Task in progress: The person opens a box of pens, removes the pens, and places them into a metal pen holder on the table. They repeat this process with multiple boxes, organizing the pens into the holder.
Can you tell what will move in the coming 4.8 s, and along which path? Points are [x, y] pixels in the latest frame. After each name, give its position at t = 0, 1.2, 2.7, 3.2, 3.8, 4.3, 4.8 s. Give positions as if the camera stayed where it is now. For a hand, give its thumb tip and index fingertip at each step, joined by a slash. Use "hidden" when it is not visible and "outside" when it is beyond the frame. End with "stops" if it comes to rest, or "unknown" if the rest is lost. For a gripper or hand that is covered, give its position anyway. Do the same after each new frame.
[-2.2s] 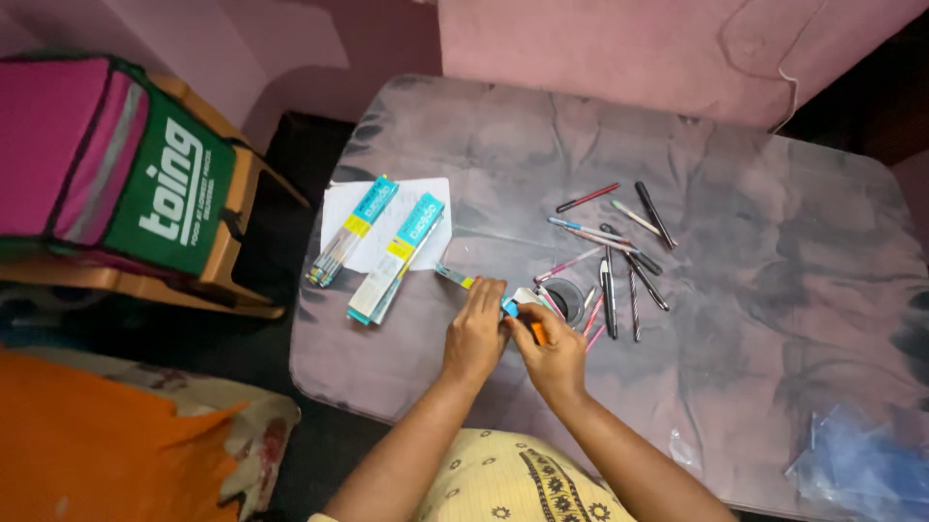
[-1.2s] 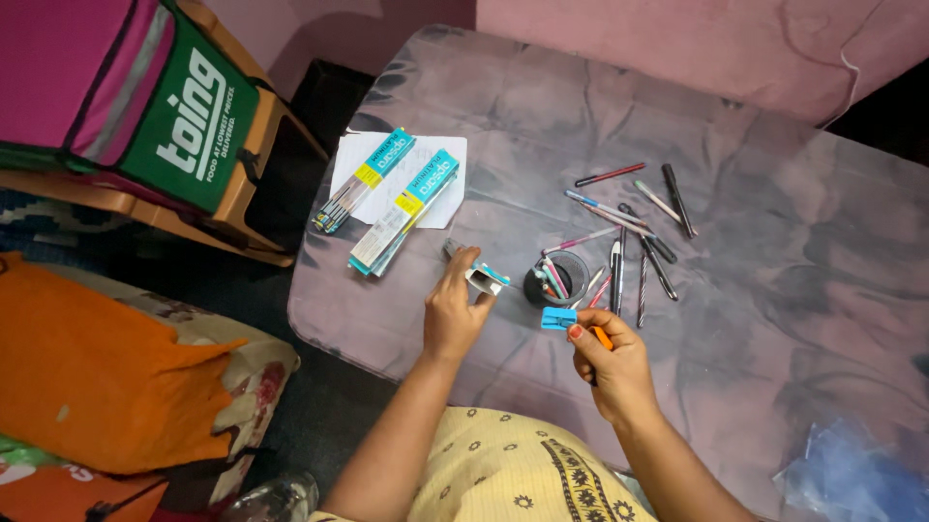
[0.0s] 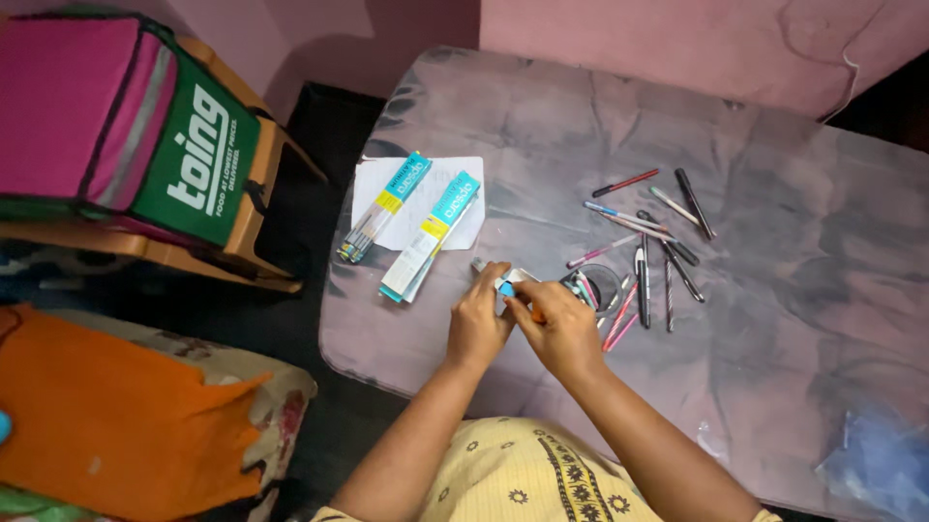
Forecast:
teal Apsara pencil box: [501, 278] [502, 276] [493, 255] [495, 268] [478, 263] [495, 269] [504, 272]
dark blue sharpener: hidden hidden hidden [525, 263] [507, 267] [495, 270] [509, 276]
left hand: [513, 293]/[504, 262] [514, 299]/[508, 262] [509, 266]/[489, 236] [505, 282]/[489, 249] [496, 281]/[480, 248] [506, 287]/[495, 252] [512, 295]/[507, 257]
right hand: [508, 303]/[517, 283] [510, 317]/[516, 298] [524, 257]/[530, 243] [528, 277]/[537, 254] [487, 283]/[482, 277] [514, 302]/[499, 284] [512, 302]/[514, 285]

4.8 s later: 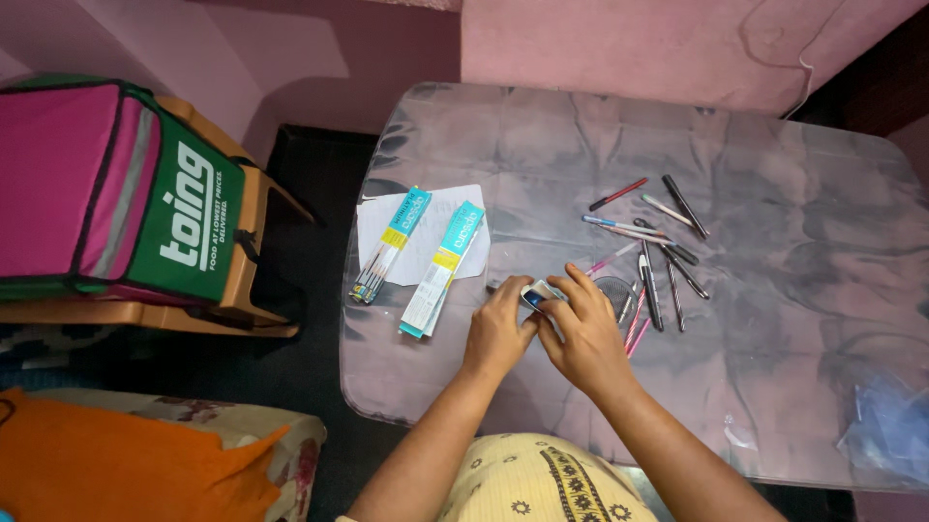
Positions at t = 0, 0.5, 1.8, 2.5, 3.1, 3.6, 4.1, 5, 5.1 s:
teal Apsara pencil box: [528, 294] [531, 294] [527, 289] [519, 288] [481, 275] [482, 289] [389, 272] [434, 266] [437, 267]
left hand: [538, 315]/[529, 279] [540, 316]/[529, 281] [548, 301]/[522, 268] [532, 302]/[513, 271] [441, 264]/[462, 241] [471, 283]/[488, 267] [410, 271]/[385, 254] [439, 258]/[421, 245] [448, 257]/[427, 251]
right hand: [541, 323]/[542, 306] [547, 325]/[539, 299] [541, 295]/[545, 282] [535, 302]/[534, 282] [583, 314]/[575, 293] [547, 354]/[538, 328] [532, 357]/[545, 303] [535, 380]/[547, 313] [536, 379]/[546, 310]

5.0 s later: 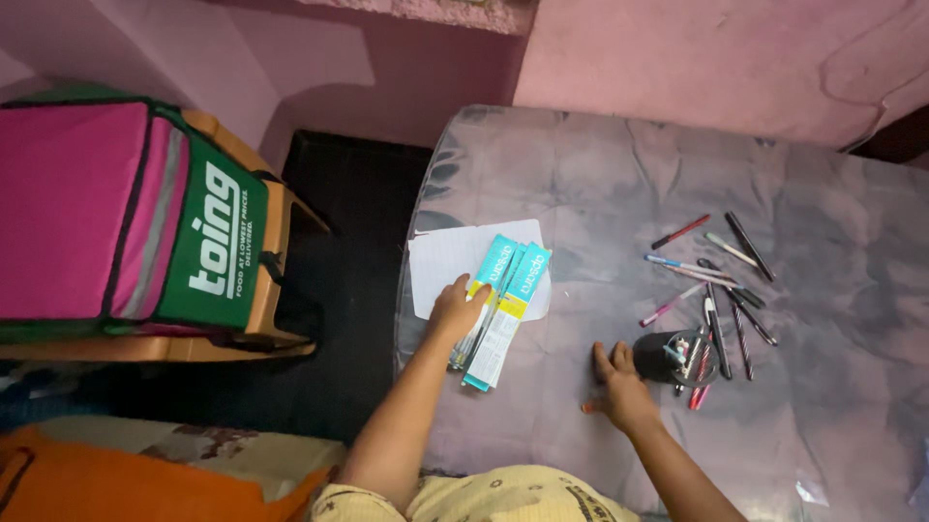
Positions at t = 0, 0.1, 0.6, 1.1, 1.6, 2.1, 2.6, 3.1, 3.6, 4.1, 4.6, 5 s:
teal Apsara pencil box: [508, 313] [508, 313] [508, 313] [510, 306] [504, 301] [513, 298] [510, 295] [516, 283] [523, 273] [529, 262] stops
teal Apsara pencil box: hidden hidden hidden hidden hidden hidden [531, 288] [516, 305] [513, 294] stops
thin dark patterned pen: [742, 342] [742, 342] [742, 342] [742, 342] [742, 342] [742, 342] [742, 342] [742, 342] [742, 342] [742, 342] [732, 319] [740, 348]
black and white pen: [716, 336] [716, 336] [716, 336] [716, 336] [716, 336] [716, 336] [716, 336] [716, 336] [716, 336] [716, 336] [716, 336] [724, 311]
silver striped pencil: [720, 328] [720, 328] [720, 328] [720, 328] [720, 328] [720, 328] [720, 328] [720, 328] [720, 328] [720, 328] [720, 328] [746, 308]
left hand: [490, 287]/[466, 271] [502, 288]/[473, 277] [493, 303]/[450, 289] [455, 360]/[474, 353] [450, 349]/[464, 344] [513, 308]/[481, 284] [511, 328]/[488, 287] [498, 317]/[470, 285] [504, 320]/[474, 282] [634, 378]/[629, 327] [721, 411]/[715, 386] [733, 368]/[725, 347]
right hand: [588, 414]/[599, 344] [589, 413]/[599, 342] [590, 401]/[601, 338] [545, 226]/[542, 220] [543, 220]/[539, 211] [522, 314]/[529, 297] [545, 318]/[540, 308] [532, 304]/[517, 296] [529, 313]/[543, 297] [718, 380]/[743, 348] [733, 371]/[738, 348] [751, 384]/[752, 379]

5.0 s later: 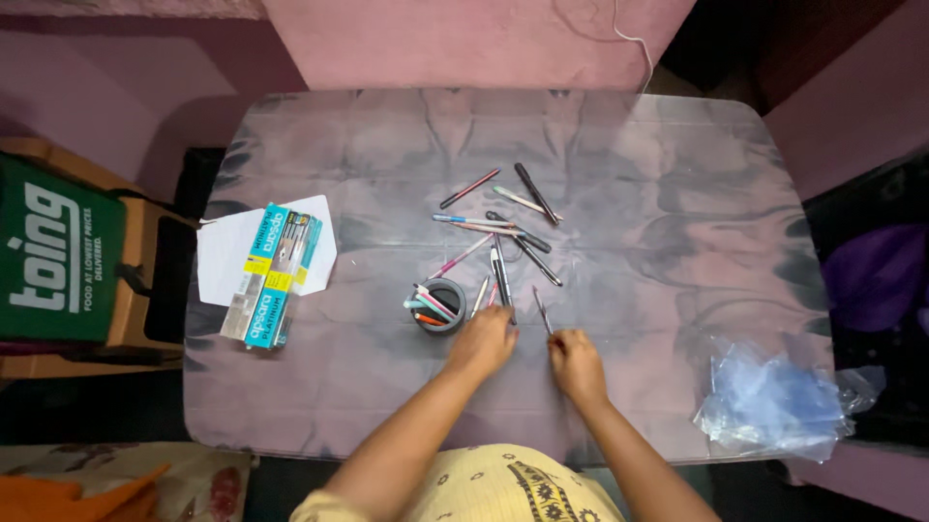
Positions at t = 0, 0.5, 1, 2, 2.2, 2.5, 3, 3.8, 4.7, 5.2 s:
thin dark patterned pen: [543, 312] [567, 338] [575, 321] [453, 311] hidden hidden hidden hidden hidden hidden
black and white pen: [499, 277] [510, 276] [496, 346] [319, 341] [316, 340] [364, 297] [449, 273] [420, 312] hidden hidden
silver striped pencil: [504, 271] [517, 267] [494, 337] [290, 336] [345, 342] stops
pink pen: [502, 350] [502, 350] [502, 350] [502, 350] [502, 350] [521, 355] [520, 355] [486, 307] [446, 301] [446, 301]
red and white pen: [491, 297] [491, 297] [491, 297] [491, 297] [491, 297] [491, 297] [491, 297] [491, 297] [503, 329] [523, 338]
left hand: [514, 332]/[511, 312] [520, 313]/[509, 283] [500, 374]/[493, 341] [319, 359]/[311, 344] [310, 357]/[307, 344] [360, 332]/[357, 300] [453, 293]/[444, 267] [425, 314]/[420, 294] [497, 375]/[498, 350] [475, 376]/[474, 347]
right hand: [553, 346]/[554, 340] [577, 371]/[583, 359] [589, 352]/[586, 338] [448, 326]/[449, 303] [488, 332]/[492, 314] [506, 375]/[502, 355] [510, 378]/[503, 361] [489, 312]/[490, 300] [520, 371]/[511, 349] [511, 365]/[502, 358]

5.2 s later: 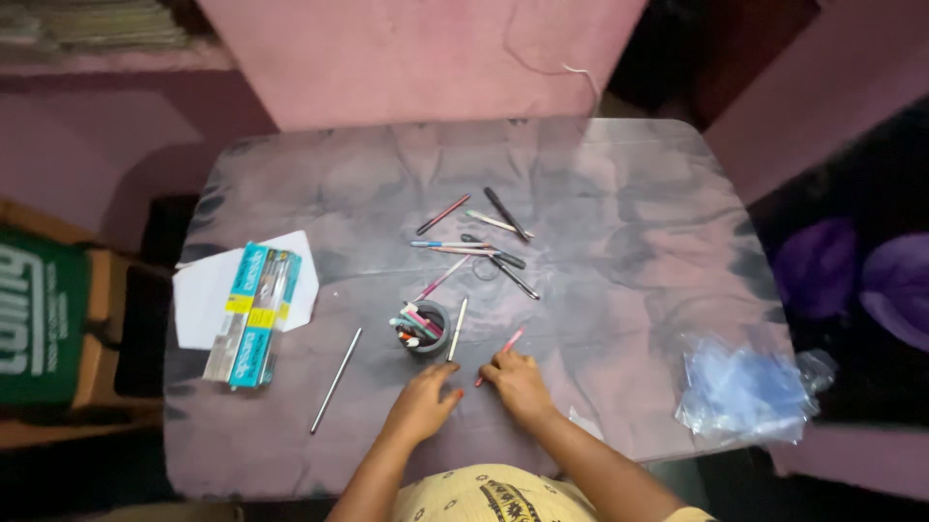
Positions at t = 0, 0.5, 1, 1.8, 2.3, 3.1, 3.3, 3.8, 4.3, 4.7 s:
teal Apsara pencil box: [261, 318] [261, 318] [261, 318] [270, 314] [288, 312] [301, 369] [293, 361] [290, 371] [297, 369] [307, 367]
silver striped pencil: [335, 380] [335, 380] [309, 381] [312, 363] [301, 364] [184, 360] [194, 354] [211, 354] [205, 359] [228, 344]
red and white pen: [502, 352] [454, 312] [404, 339] stops
left hand: [458, 393]/[454, 365] [396, 409]/[385, 385] [332, 418]/[332, 411] [266, 372]/[267, 345] [278, 365]/[276, 334] [273, 349]/[305, 363] [280, 375]/[282, 354] [264, 375]/[272, 353] [276, 381]/[268, 366] [267, 369]/[274, 347]
right hand: [492, 380]/[483, 374] [462, 316]/[463, 305] [404, 379]/[396, 361] [369, 363]/[367, 361] [361, 371]/[362, 369] [297, 393]/[299, 351] [296, 395]/[304, 354] [299, 397]/[314, 359] [303, 395]/[308, 357] [315, 390]/[322, 350]

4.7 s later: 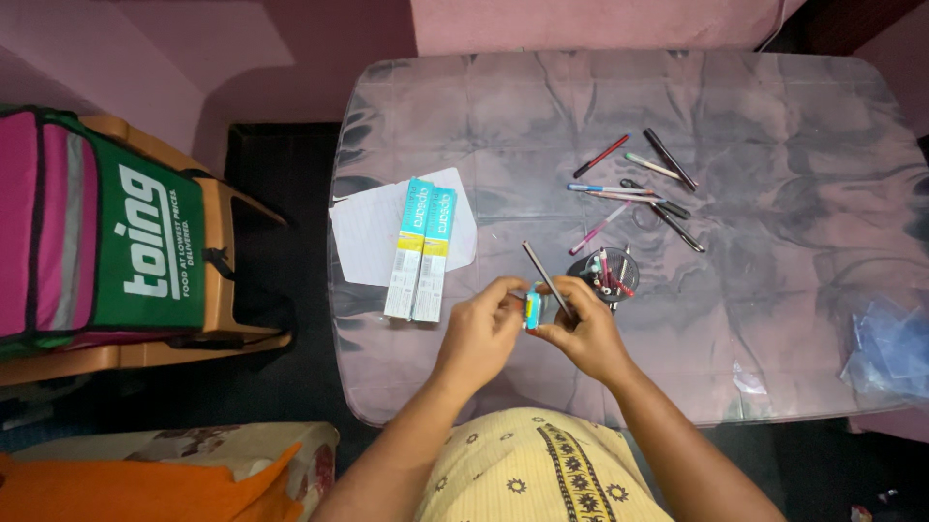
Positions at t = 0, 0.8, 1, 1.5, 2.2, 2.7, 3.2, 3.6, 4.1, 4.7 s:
teal Apsara pencil box: [536, 307] [549, 304] [550, 305] [550, 310] [554, 311] [542, 310] [549, 305] [548, 301] [551, 307] [524, 319]
silver striped pencil: [547, 280] [575, 276] [627, 282] [586, 299] [602, 320] [664, 274] [587, 294] [584, 307] [580, 308] [556, 313]
left hand: [523, 308]/[524, 286] [537, 309]/[550, 280] [540, 313]/[552, 283] [542, 318]/[554, 288] [549, 321]/[560, 294] [538, 313]/[544, 290] [540, 305]/[544, 284] [549, 308]/[548, 281] [550, 311]/[551, 285] [519, 322]/[517, 305]
right hand: [535, 331]/[541, 291] [577, 315]/[576, 285] [629, 292]/[618, 275] [582, 310]/[593, 287] [580, 316]/[607, 292] [645, 294]/[649, 272] [567, 316]/[569, 297] [569, 317]/[562, 299] [569, 318]/[566, 300] [542, 322]/[533, 308]

